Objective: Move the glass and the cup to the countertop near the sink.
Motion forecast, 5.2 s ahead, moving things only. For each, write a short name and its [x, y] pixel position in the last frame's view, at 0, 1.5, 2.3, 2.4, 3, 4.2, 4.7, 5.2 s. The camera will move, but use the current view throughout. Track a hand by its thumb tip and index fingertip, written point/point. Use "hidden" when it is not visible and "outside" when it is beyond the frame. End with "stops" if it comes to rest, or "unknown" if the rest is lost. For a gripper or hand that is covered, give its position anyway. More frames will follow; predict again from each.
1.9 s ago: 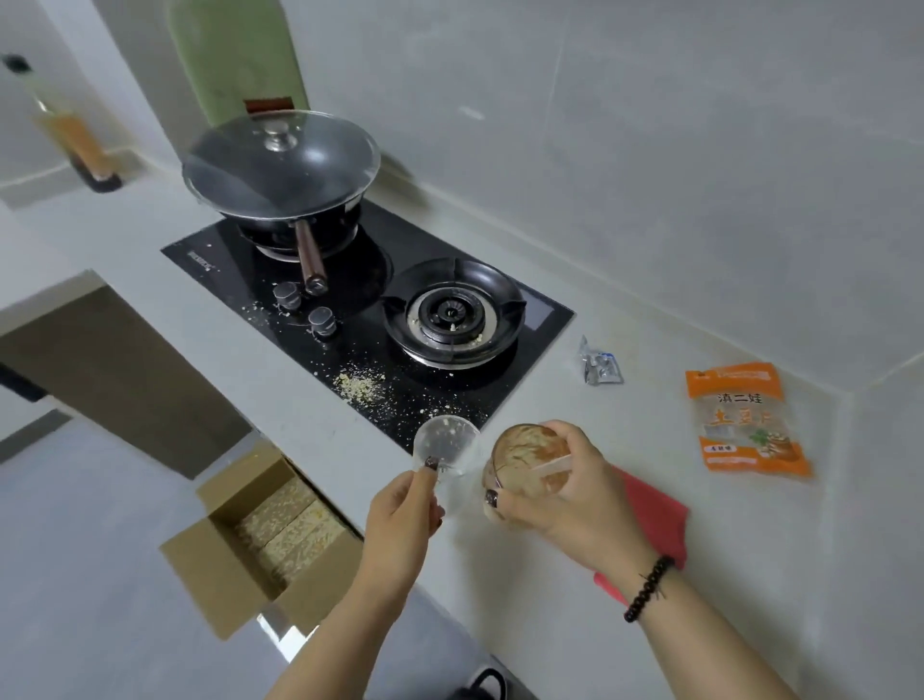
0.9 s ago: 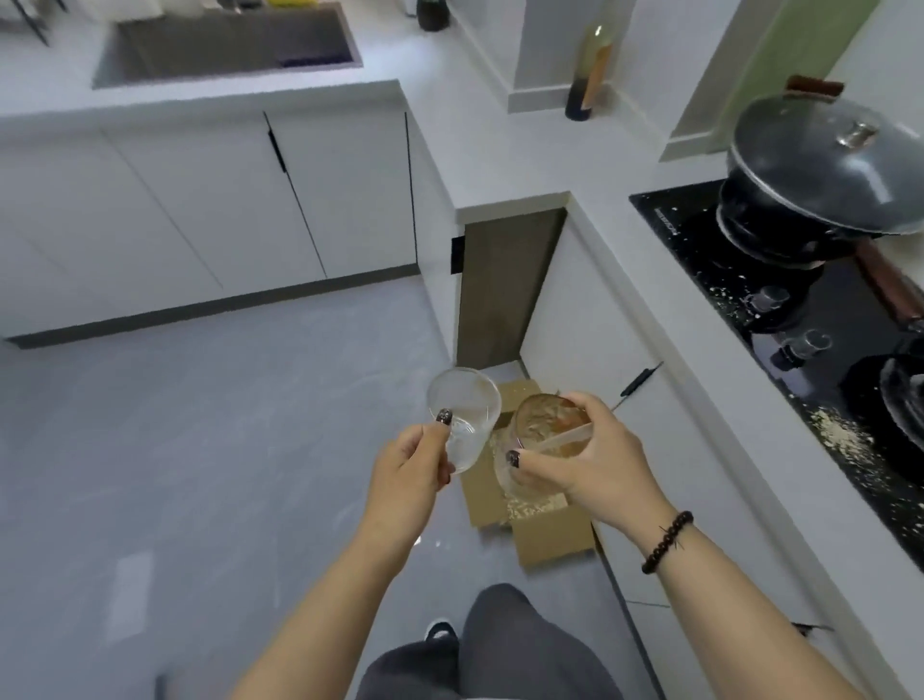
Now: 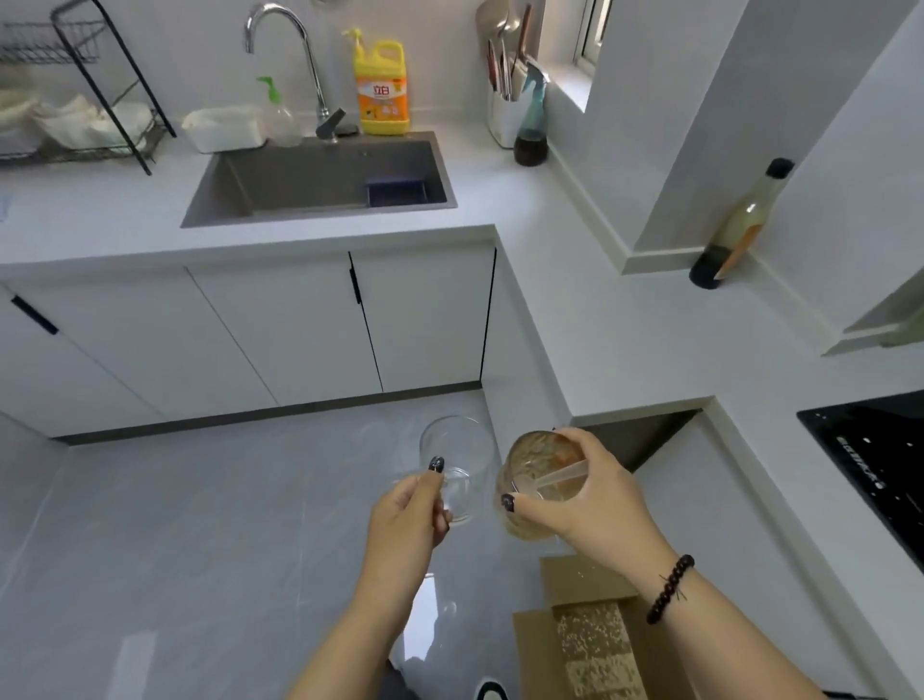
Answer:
clear glass mug: [456, 465] [509, 180] [545, 159] [548, 158] stops
brown-stained cup with spoon: [541, 481] [539, 226] [549, 201] [552, 200] [561, 200] [563, 198] [568, 203] [569, 203]
left hand: [438, 475]/[438, 510] [505, 177]/[506, 180] [537, 151]/[534, 153] [541, 149]/[537, 153] [538, 152]/[534, 155] [558, 184]/[567, 162] [565, 192]/[573, 165] [559, 209]/[552, 197]
right hand: [506, 503]/[547, 430] [515, 189]/[551, 183] [525, 160]/[562, 170] [527, 159]/[563, 171] [535, 158]/[574, 171] [553, 175]/[578, 185] [562, 197]/[575, 202] [563, 215]/[574, 216]

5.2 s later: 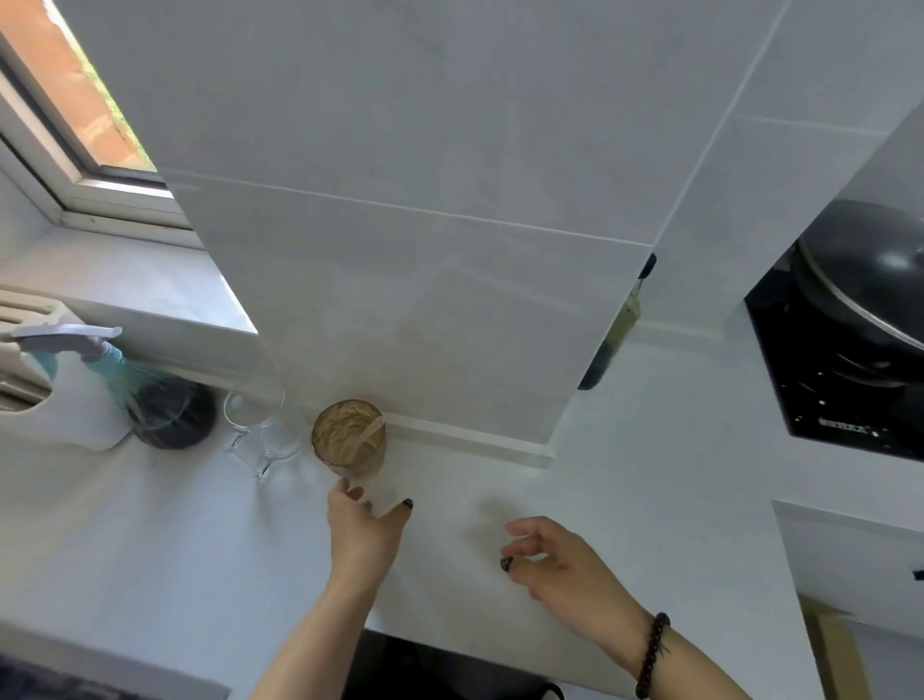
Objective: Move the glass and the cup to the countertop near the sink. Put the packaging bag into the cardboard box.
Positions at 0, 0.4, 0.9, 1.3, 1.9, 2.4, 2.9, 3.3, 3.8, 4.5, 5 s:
left hand: [410, 501]/[351, 477] [525, 579]/[514, 551] [634, 699]/[640, 666] outside outside outside outside outside outside outside outside
right hand: [503, 558]/[500, 528] [620, 648]/[610, 612] outside outside outside outside outside outside outside outside outside

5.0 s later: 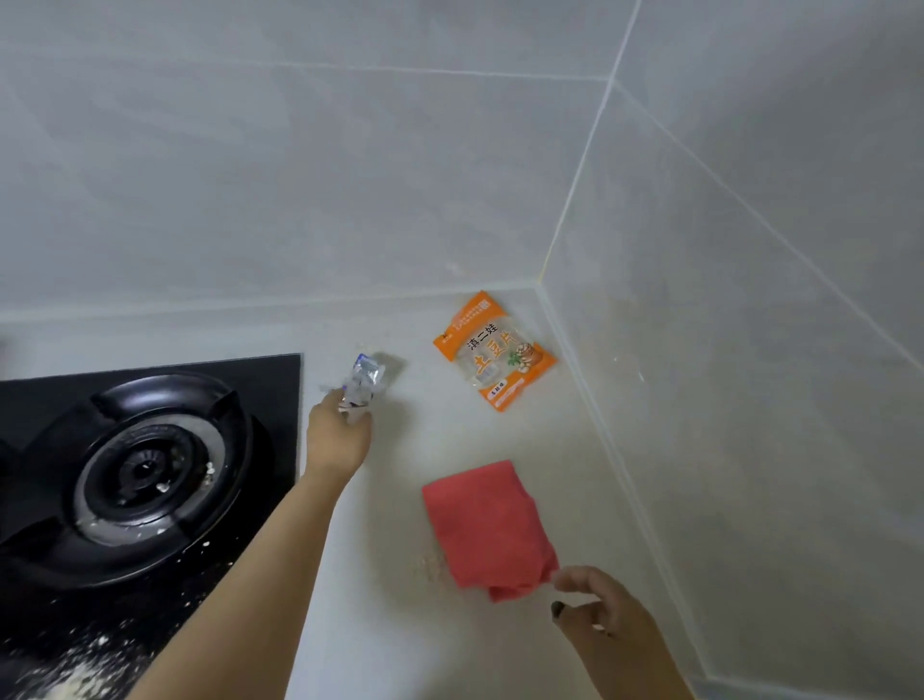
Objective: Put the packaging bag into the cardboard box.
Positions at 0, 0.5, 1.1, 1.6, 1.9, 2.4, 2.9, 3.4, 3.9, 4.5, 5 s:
small silver foil wrapper: [362, 384] [373, 528] outside outside outside outside outside stops
left hand: [361, 416]/[366, 405] [317, 578]/[341, 558] outside outside outside outside outside outside [226, 648]/[250, 626] [330, 570]/[346, 547] [289, 616]/[310, 584]
right hand: [556, 618]/[549, 592] [458, 621]/[447, 592] outside outside outside outside outside outside [399, 543]/[385, 539] [523, 407]/[519, 411] [503, 398]/[496, 400]

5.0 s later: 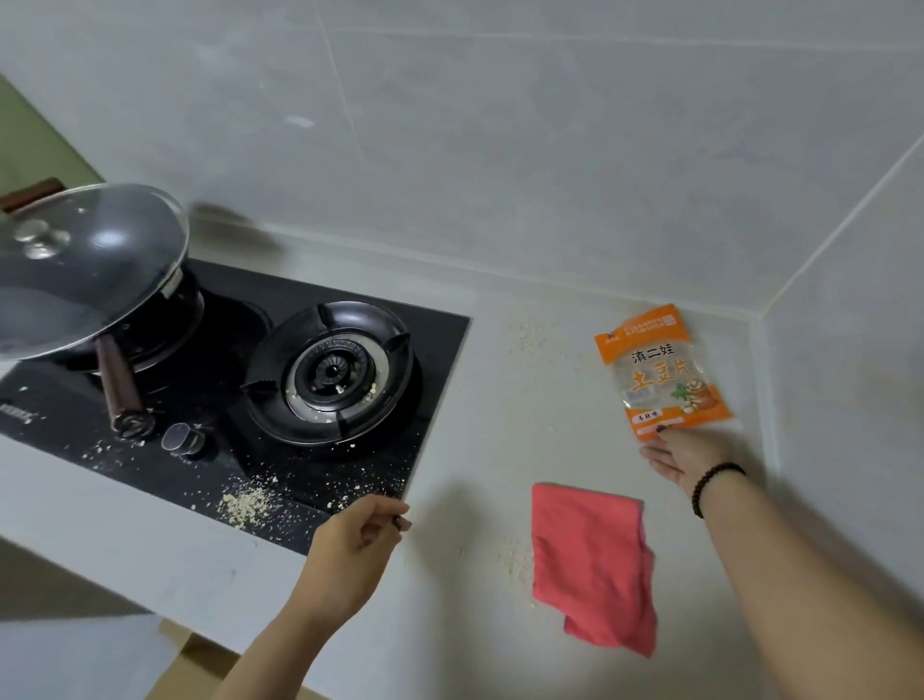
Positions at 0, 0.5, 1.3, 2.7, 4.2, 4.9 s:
orange snack bag: [661, 372] [598, 385] [284, 507] [122, 582] [221, 618] [268, 639]
left hand: [385, 533]/[408, 517] [375, 540]/[395, 524] [102, 572]/[115, 567] outside outside [36, 699]/[45, 685]
right hand: [658, 432]/[648, 431] [594, 470]/[594, 461] [271, 602]/[261, 602] [120, 628]/[120, 624] outside/[41, 669] [60, 691]/[80, 670]

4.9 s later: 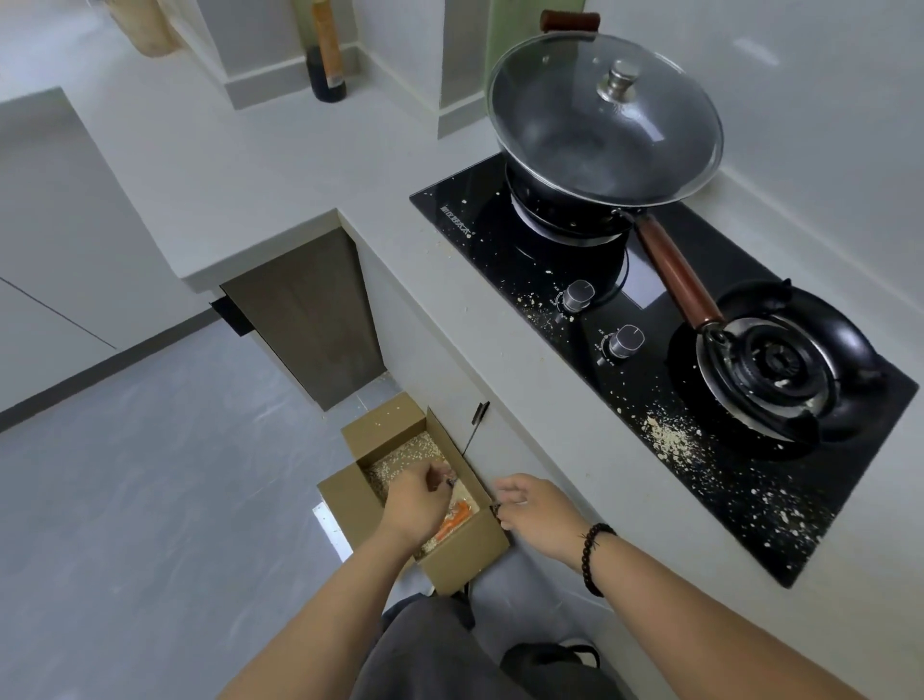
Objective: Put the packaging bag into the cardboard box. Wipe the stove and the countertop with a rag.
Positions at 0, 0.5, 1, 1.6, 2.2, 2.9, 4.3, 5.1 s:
left hand: [441, 484]/[451, 477] [588, 490]/[605, 481] [794, 571]/[815, 568] [905, 622]/outside outside outside outside outside
right hand: [506, 504]/[495, 489] [648, 527]/[635, 494] outside outside outside outside outside outside

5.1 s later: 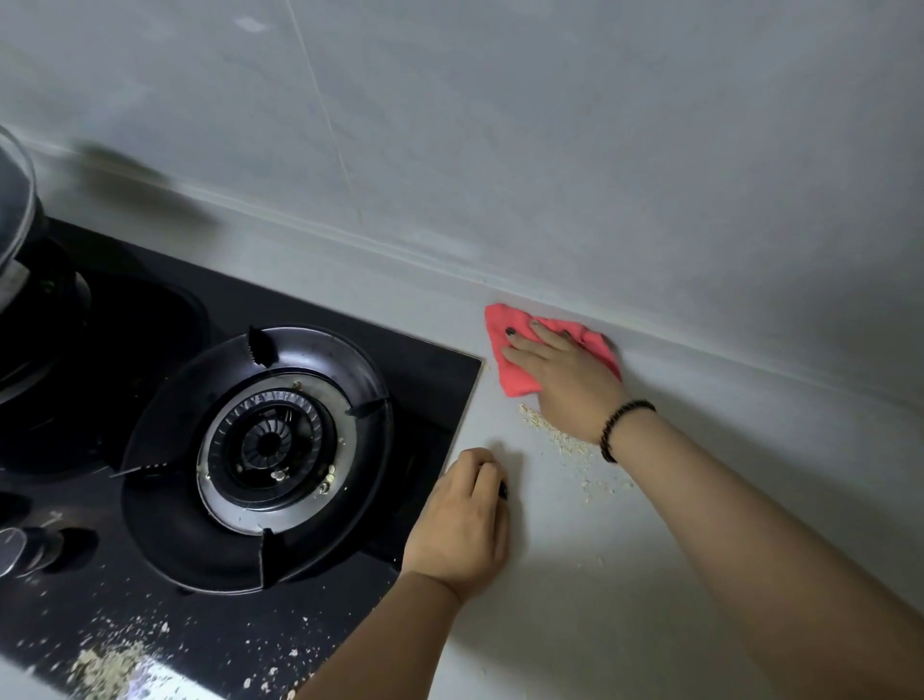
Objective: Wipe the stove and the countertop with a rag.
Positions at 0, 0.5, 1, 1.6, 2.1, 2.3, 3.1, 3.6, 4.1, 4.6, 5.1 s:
red rag: [546, 348] [655, 397] [598, 371] [548, 327] [522, 370] [536, 423] [540, 410] [520, 394] [589, 371] [639, 440] [668, 462]
right hand: [547, 380]/[504, 337] [675, 400]/[655, 345] [587, 394]/[573, 355] [582, 344]/[542, 318] [520, 397]/[483, 352] [566, 442]/[517, 443] [565, 453]/[534, 446] [522, 437]/[473, 401] [602, 403]/[554, 374] [651, 454]/[608, 415] [675, 526]/[629, 461]

